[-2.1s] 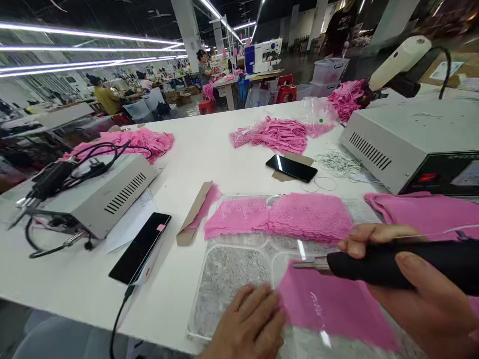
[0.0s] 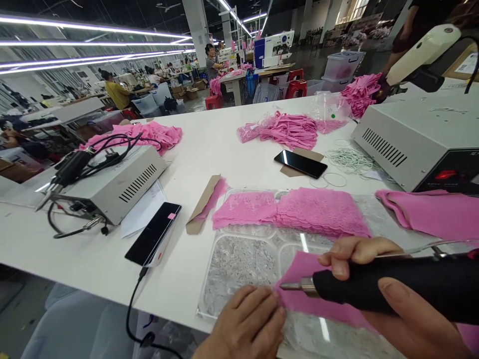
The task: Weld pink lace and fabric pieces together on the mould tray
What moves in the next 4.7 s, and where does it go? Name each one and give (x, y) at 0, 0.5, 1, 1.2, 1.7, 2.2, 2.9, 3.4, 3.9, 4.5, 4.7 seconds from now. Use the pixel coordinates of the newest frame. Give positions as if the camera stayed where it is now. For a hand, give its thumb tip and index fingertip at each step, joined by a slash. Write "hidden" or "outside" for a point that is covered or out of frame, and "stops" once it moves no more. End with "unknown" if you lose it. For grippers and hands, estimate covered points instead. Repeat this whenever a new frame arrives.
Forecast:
black handheld ultrasonic welder: (397, 286) (386, 288) outside outside outside outside outside outside outside hidden outside
left hand: (279, 326)/(285, 313) (282, 328)/(285, 311) (291, 306)/(299, 301) (330, 302)/(335, 299) (369, 297)/(373, 282) (373, 294)/(374, 278) (371, 294)/(373, 278) (383, 322)/(381, 299) (403, 337)/(388, 312) outside/(404, 333) outside/(407, 333)
right hand: (384, 274)/(367, 266) (356, 275)/(349, 271) outside outside outside outside outside outside outside outside outside

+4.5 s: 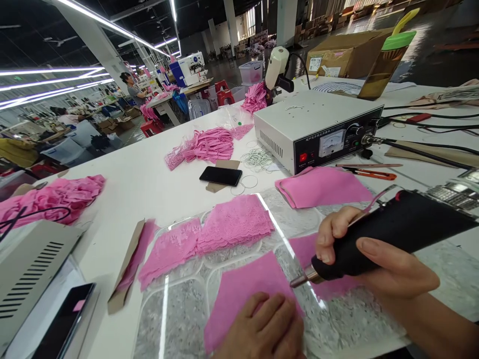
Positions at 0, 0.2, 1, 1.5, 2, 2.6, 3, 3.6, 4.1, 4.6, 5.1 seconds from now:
black handheld ultrasonic welder: (393, 231) (392, 232) (343, 241) (318, 245) (297, 250) (357, 244) (383, 264) (388, 267) (394, 261) (417, 204) (399, 202)
left hand: (310, 348)/(301, 322) (311, 347)/(301, 321) (232, 324)/(237, 300) (226, 323)/(232, 299) (229, 324)/(234, 299) (232, 333)/(237, 310) outside/(295, 334) outside/(303, 331) (305, 353)/(301, 331) (347, 335)/(327, 296) (350, 337)/(328, 300)
right hand: (361, 238)/(345, 237) (358, 242)/(344, 239) (316, 233)/(310, 229) (292, 239)/(288, 237) (271, 244)/(270, 239) (324, 240)/(315, 237) (363, 258)/(350, 251) (366, 261)/(352, 255) (362, 255)/(352, 253) (370, 200)/(362, 198) (356, 203)/(350, 201)

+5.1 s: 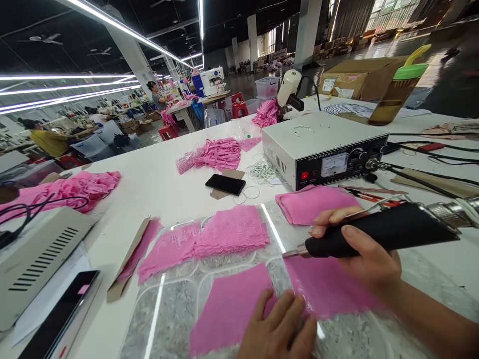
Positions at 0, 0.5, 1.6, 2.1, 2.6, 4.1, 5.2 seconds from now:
black handheld ultrasonic welder: (382, 231) (383, 227) (381, 243) (397, 242) (412, 238) (472, 233) outside
left hand: outside/(315, 321) outside/(313, 321) outside/(316, 324) outside/(315, 329) outside/(313, 325) (304, 316)/(301, 287) (363, 310)/(354, 276)
right hand: (344, 227)/(338, 224) (348, 226)/(341, 224) (350, 236)/(344, 235) (370, 242)/(357, 240) (384, 232)/(370, 231) (417, 226)/(406, 222) (464, 223)/(448, 218)

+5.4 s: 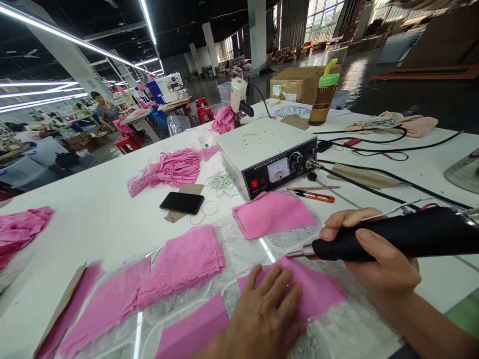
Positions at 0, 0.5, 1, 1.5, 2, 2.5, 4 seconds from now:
black handheld ultrasonic welder: (397, 237) (437, 249) (444, 250) outside outside outside hidden
pink fabric and lace panel: (301, 288) (301, 288) (301, 288) (301, 288) (301, 288) (301, 288) (215, 326)
left hand: (309, 324)/(302, 288) (316, 332)/(307, 288) (315, 330)/(307, 287) (330, 349)/(321, 296) (333, 352)/(326, 297) outside/(346, 310) (167, 343)/(165, 348)
right hand: (359, 230)/(351, 226) (398, 237)/(388, 232) (396, 240)/(385, 236) (441, 247)/(427, 242) (438, 251)/(419, 245) outside/(464, 257) unknown

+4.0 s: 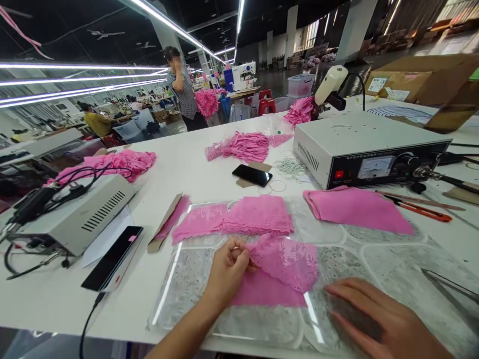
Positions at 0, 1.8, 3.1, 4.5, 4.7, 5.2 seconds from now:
pink fabric and lace panel: (266, 292) (246, 274) hidden hidden hidden hidden
pink fabric and lace panel: (283, 261) (255, 265) (196, 224) stops
pink lace piece: hidden hidden (254, 215) (247, 279) stops
left hand: (255, 249)/(248, 254) (205, 265)/(210, 270) (236, 219)/(235, 216) (236, 225)/(236, 219) (236, 222)/(236, 217) (238, 216)/(238, 210)

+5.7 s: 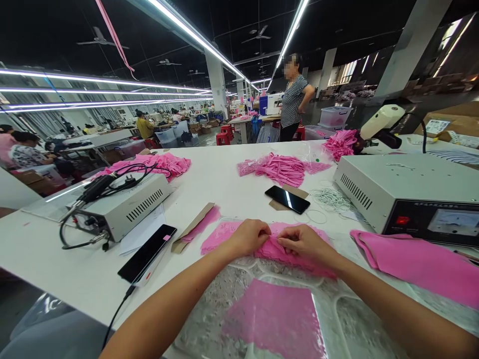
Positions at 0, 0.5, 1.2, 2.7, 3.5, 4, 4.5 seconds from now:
pink lace piece: (277, 240) (280, 243) (311, 246) outside stops
plain pink fabric piece: (419, 261) (419, 261) (419, 261) (438, 254) (449, 256) (453, 256) (451, 319)
left hand: (275, 236)/(272, 230) (279, 239)/(275, 239) (292, 252)/(281, 246) (385, 263)/(382, 251) (389, 253)/(383, 244) (393, 242)/(383, 234) (359, 305)/(373, 323)
right hand: (273, 239)/(278, 246) (273, 238)/(284, 250) (300, 217)/(303, 227) (406, 270)/(410, 265) (411, 271)/(415, 270) (422, 272)/(427, 275) outside/(445, 331)

